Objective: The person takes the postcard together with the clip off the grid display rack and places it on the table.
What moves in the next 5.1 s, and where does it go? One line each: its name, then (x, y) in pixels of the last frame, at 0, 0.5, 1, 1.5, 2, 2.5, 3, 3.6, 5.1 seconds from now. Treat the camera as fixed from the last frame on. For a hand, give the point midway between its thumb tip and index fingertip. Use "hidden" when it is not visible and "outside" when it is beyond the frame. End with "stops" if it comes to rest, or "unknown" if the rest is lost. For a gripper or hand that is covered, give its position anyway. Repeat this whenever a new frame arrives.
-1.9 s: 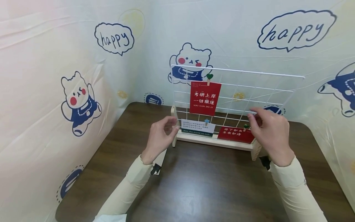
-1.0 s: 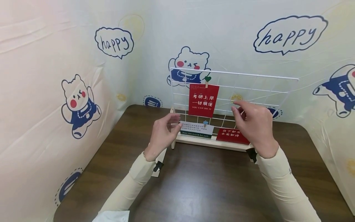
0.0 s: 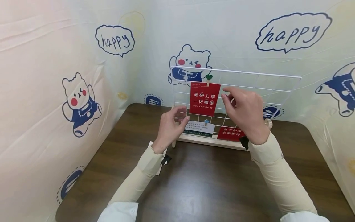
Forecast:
left hand: (184, 114) (185, 110) (187, 106) (188, 103) (188, 101) (189, 100) (190, 100) (190, 100) (187, 99)
right hand: (217, 92) (214, 87) (214, 83) (212, 80) (208, 77) (204, 77) stops

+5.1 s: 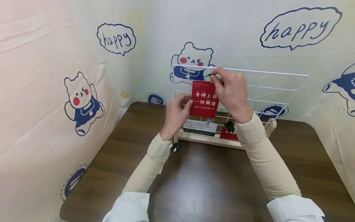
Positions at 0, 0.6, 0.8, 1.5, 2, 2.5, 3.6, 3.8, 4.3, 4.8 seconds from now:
red postcard reading YOU CAN DO IT: (205, 99) (205, 99) (206, 99) (204, 101) (203, 102) (202, 106) (200, 112) (199, 113) (198, 116) (196, 119)
wooden clip with green heart: (210, 76) (218, 78) (222, 81) (240, 94) (251, 103) (256, 108) (270, 116) (273, 117) (277, 122) (281, 126)
left hand: (189, 98) (188, 98) (188, 98) (187, 100) (186, 102) (185, 105) (183, 110) (182, 111) (181, 114) (179, 117)
right hand: (206, 74) (212, 75) (216, 78) (235, 92) (247, 101) (252, 106) (266, 114) (269, 116) (275, 121) (280, 126)

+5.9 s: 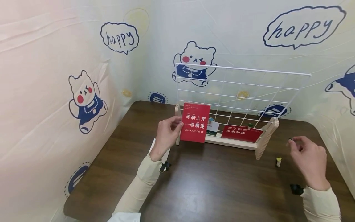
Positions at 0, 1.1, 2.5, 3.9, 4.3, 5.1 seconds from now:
red postcard reading YOU CAN DO IT: (195, 123) (195, 129) (191, 138) (185, 151) (185, 154) (179, 159)
wooden clip with green heart: (290, 141) (289, 155) (290, 163) stops
left hand: (179, 121) (179, 127) (176, 136) (171, 148) (171, 151) (166, 156)
right hand: (288, 141) (288, 154) (289, 163) stops

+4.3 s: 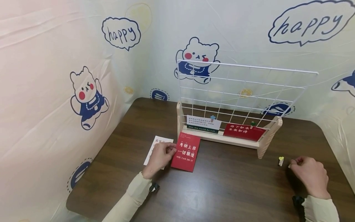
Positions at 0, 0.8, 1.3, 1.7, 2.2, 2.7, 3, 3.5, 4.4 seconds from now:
red postcard reading YOU CAN DO IT: (186, 152) (180, 157) (179, 158) stops
left hand: (172, 149) (167, 154) stops

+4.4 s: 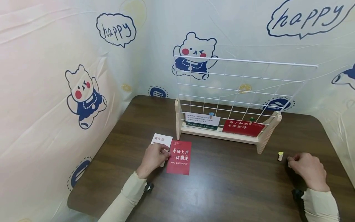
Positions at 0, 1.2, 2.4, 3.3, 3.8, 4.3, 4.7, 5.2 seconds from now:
left hand: (164, 152) (174, 135) (183, 123) (185, 118) stops
right hand: (287, 162) (289, 147) (255, 127) (219, 118) (209, 116) (207, 114) stops

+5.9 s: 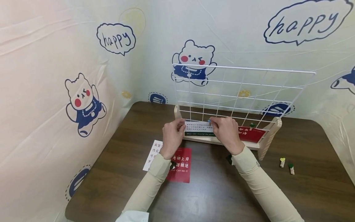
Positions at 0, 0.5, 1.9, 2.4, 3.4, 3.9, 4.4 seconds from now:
white postcard with dark green stripe: (200, 128) (200, 129) (206, 135) (207, 137) (209, 143) (211, 146) (211, 146)
wooden clip with blue ornament: (210, 121) (210, 121) (224, 123) (238, 125) (278, 129) (300, 130) (299, 135)
left hand: (181, 123) (180, 123) (185, 127) (186, 130) (189, 135) stops
right hand: (206, 119) (205, 117) (221, 121) (236, 124) (277, 128) (303, 129) (301, 134)

